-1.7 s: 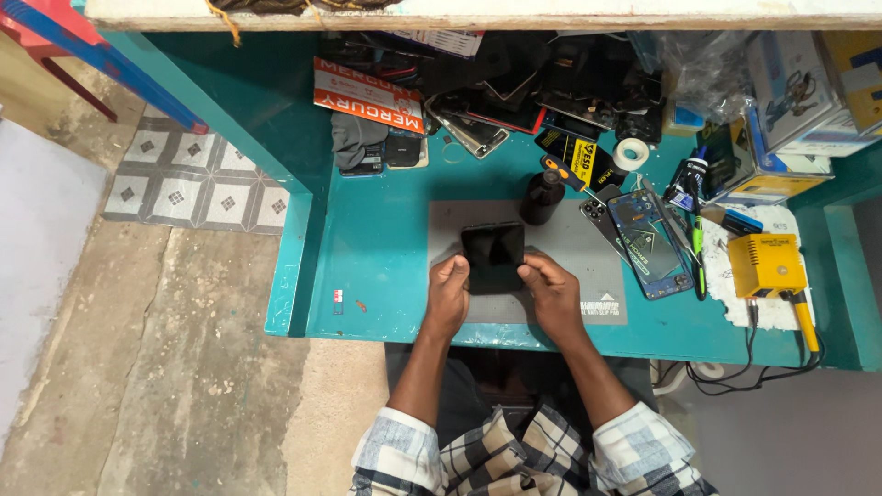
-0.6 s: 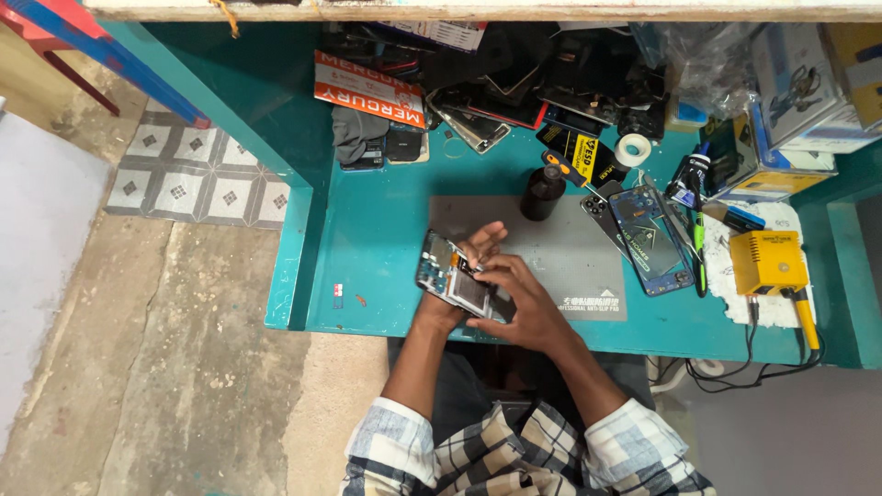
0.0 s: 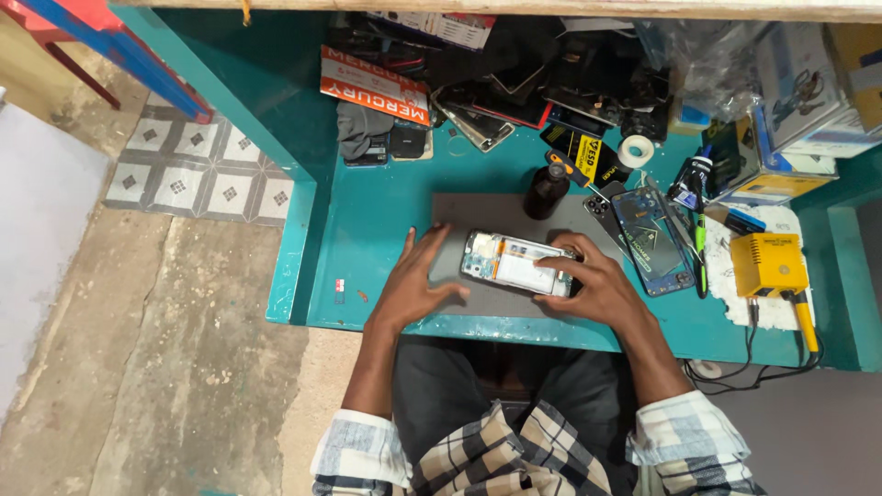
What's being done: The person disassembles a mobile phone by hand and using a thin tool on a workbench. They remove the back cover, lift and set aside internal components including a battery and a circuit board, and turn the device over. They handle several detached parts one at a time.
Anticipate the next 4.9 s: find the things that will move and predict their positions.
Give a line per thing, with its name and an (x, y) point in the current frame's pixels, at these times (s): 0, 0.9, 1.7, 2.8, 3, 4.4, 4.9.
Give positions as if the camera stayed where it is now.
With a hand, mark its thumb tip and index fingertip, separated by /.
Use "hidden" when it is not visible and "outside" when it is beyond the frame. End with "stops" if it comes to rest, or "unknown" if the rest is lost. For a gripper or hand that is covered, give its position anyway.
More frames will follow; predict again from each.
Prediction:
opened smartphone: (518, 265) (507, 266) (510, 267) (509, 265) (508, 267) (501, 265) (499, 263)
left hand: (469, 293)/(445, 225) (473, 292)/(462, 231) (473, 289)/(463, 229) (473, 287)/(464, 231) (474, 287)/(463, 231) (475, 287)/(463, 231) (471, 289)/(462, 254)
right hand: (543, 302)/(538, 264) (537, 299)/(547, 262) (530, 308)/(533, 262) (529, 304)/(529, 259) (526, 304)/(522, 256) (494, 296)/(492, 249) (501, 299)/(501, 246)

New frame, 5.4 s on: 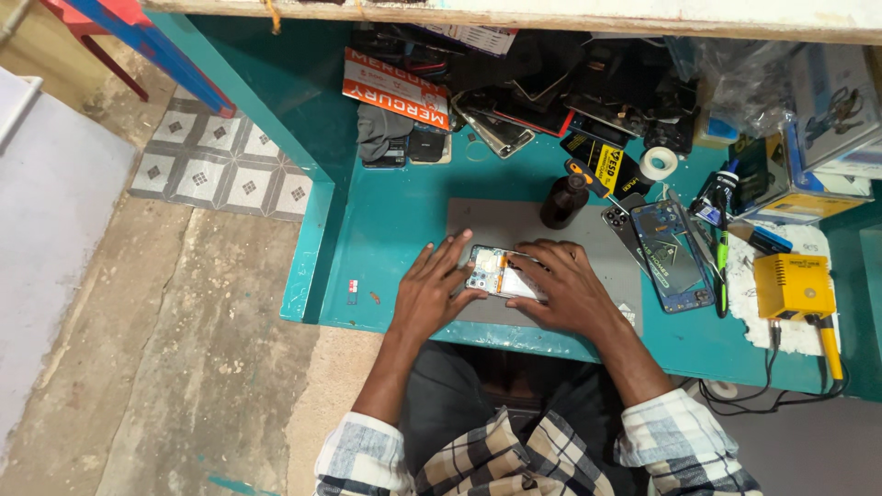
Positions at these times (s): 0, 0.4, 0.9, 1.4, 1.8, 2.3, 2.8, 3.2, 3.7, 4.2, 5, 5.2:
opened smartphone: (510, 274) (512, 275) (510, 274) (512, 273) (519, 271) (496, 293) (499, 303) (501, 307) (508, 315) (508, 317) stops
green and black brush: (721, 266) (721, 266) (721, 266) (721, 266) (721, 266) (721, 266) (680, 271) (643, 275) (591, 281) (594, 279) (631, 286) (616, 286)
left hand: (484, 299)/(472, 268) (484, 301)/(472, 273) (485, 298)/(471, 274) (486, 299)/(470, 262) (485, 289)/(459, 238) (484, 274)/(500, 256) (500, 284)/(514, 269) (505, 291)/(521, 275) (517, 300)/(527, 289) (520, 304)/(528, 291) (523, 310)/(530, 300) (524, 311)/(533, 300)
right hand: (509, 308)/(512, 257) (509, 309)/(512, 253) (510, 308)/(514, 256) (512, 307)/(517, 251) (516, 302)/(534, 239) (541, 302)/(561, 259) (705, 224)/(724, 210) (715, 240)/(721, 203) (543, 272)/(536, 251) (532, 282)/(525, 266) (557, 277)/(551, 264) (559, 278)/(556, 260)

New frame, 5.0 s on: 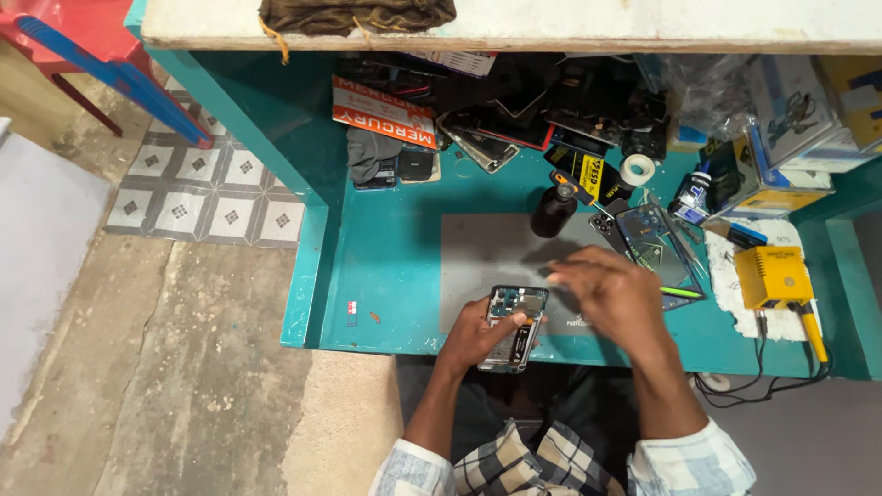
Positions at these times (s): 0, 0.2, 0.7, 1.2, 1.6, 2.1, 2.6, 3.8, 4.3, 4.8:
opened smartphone: (511, 329) (511, 329) (510, 327) (510, 327) (510, 327) (498, 305) (504, 307) (493, 302) stops
green and black brush: (623, 282) (609, 284) (595, 289) (616, 289) (603, 294) (585, 290) (618, 286) (585, 289) (575, 265) (573, 260)
left hand: (521, 316)/(526, 306) (523, 316)/(529, 306) (520, 313)/(524, 305) (522, 315)/(525, 307) (520, 313)/(526, 304) (502, 299)/(508, 289) (510, 309)/(514, 295) (497, 291)/(503, 275) (498, 282)/(503, 267) (499, 283)/(504, 268)
right hand: (553, 280)/(546, 268) (555, 281)/(551, 263) (549, 291)/(545, 272) (562, 280)/(561, 263) (550, 291)/(549, 272) (537, 286)/(538, 264) (561, 278)/(562, 254) (537, 287)/(541, 268) (538, 263)/(527, 254) (534, 265)/(528, 254)

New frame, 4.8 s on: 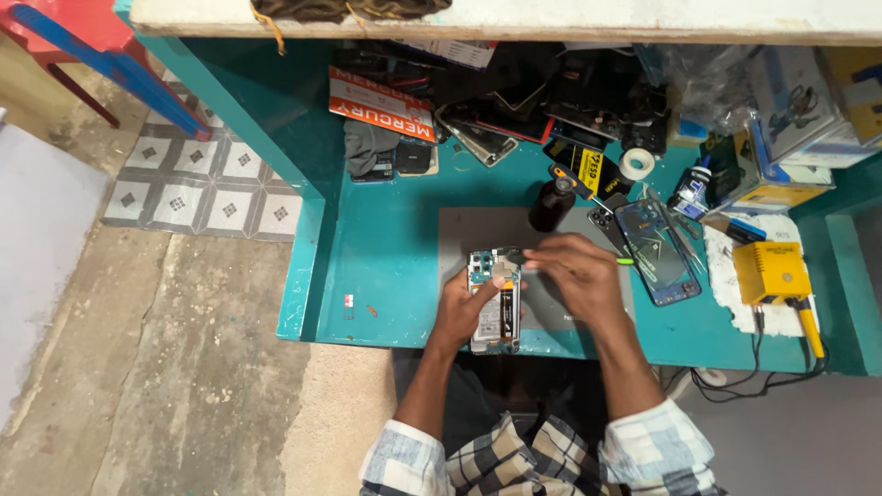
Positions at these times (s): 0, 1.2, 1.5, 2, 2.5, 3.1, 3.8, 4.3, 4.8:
green and black brush: (576, 259) (582, 258) (580, 259) (579, 260) (579, 251) (570, 248) (577, 225) (535, 213) (516, 192)
right hand: (537, 263)/(531, 252) (545, 256)/(538, 253) (547, 260)/(539, 253) (542, 254)/(531, 253) (533, 248)/(525, 237) (528, 242)/(521, 231) (532, 233)/(521, 225) (508, 260)/(489, 256) (498, 259)/(486, 262)

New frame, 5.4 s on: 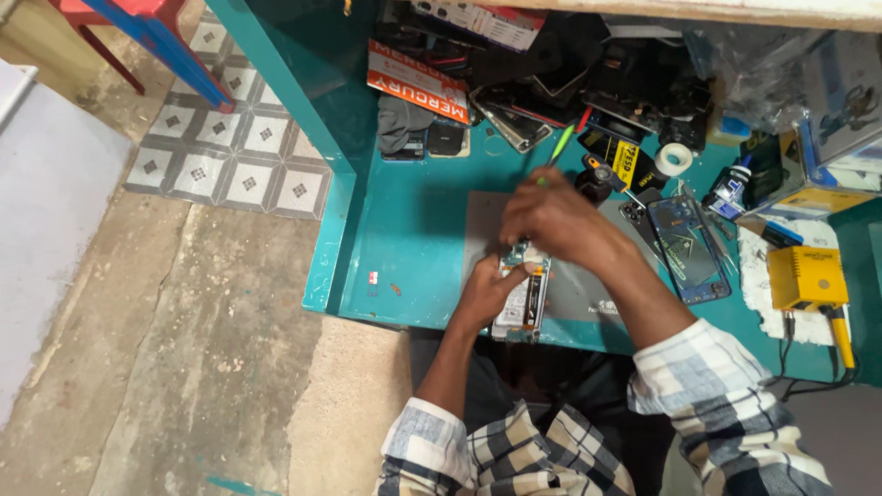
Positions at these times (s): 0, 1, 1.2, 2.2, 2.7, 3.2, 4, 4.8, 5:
green and black brush: (542, 176) (585, 267) (590, 264) (585, 270) (599, 257) (604, 268) (604, 288) (605, 270) (597, 267)
left hand: (532, 265)/(537, 262) (475, 242)/(524, 253) (478, 240)/(526, 257) (479, 236)/(525, 256) (482, 239)/(526, 258) (488, 241)/(529, 257) (503, 240)/(527, 252) (496, 243)/(527, 258) (501, 247)/(524, 254)
right hand: (534, 236)/(512, 242) (543, 269)/(526, 261) (544, 264)/(534, 252) (540, 280)/(526, 269) (560, 266)/(543, 255) (561, 259)/(559, 244) (565, 282)/(572, 264) (569, 265)/(560, 253) (557, 268)/(545, 257)

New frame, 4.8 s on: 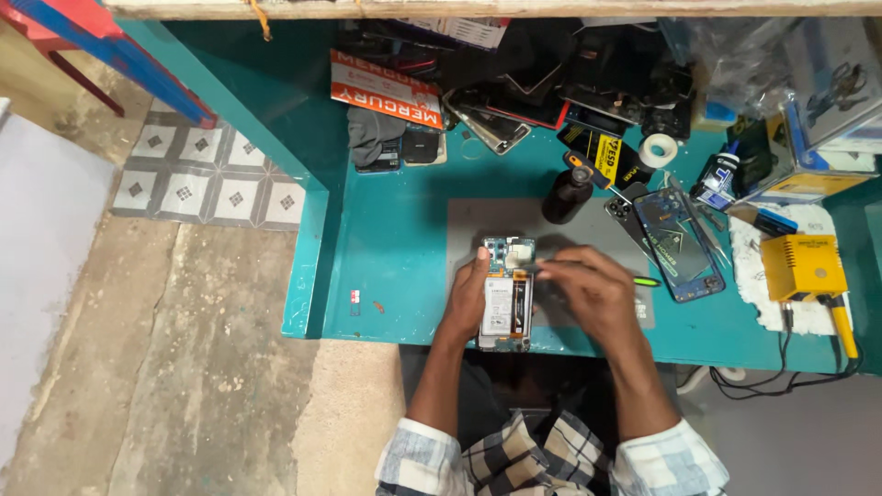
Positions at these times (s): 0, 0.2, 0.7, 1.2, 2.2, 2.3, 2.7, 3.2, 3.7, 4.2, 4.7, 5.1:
green and black brush: (590, 274) (582, 271) (597, 272) (579, 272) (573, 247) (579, 236) (578, 235) (579, 241) (586, 278) (583, 287) (582, 277) (581, 258)
left hand: (480, 252)/(514, 264) (485, 256)/(509, 260) (500, 260)/(514, 263) (484, 253)/(510, 260) (483, 249)/(514, 260) (484, 250)/(517, 257) (485, 251)/(515, 259) (489, 249)/(517, 261) (502, 262)/(515, 262) (499, 259)/(509, 255) (499, 259)/(511, 264) (478, 250)/(512, 263)
right hand: (554, 271)/(543, 261) (542, 275)/(528, 265) (550, 270)/(541, 256) (531, 274)/(522, 263) (529, 267)/(515, 260) (548, 250)/(524, 247) (537, 252)/(522, 246) (532, 243)/(525, 230) (548, 268)/(544, 251) (546, 279)/(535, 264) (544, 279)/(527, 268) (543, 263)/(523, 254)

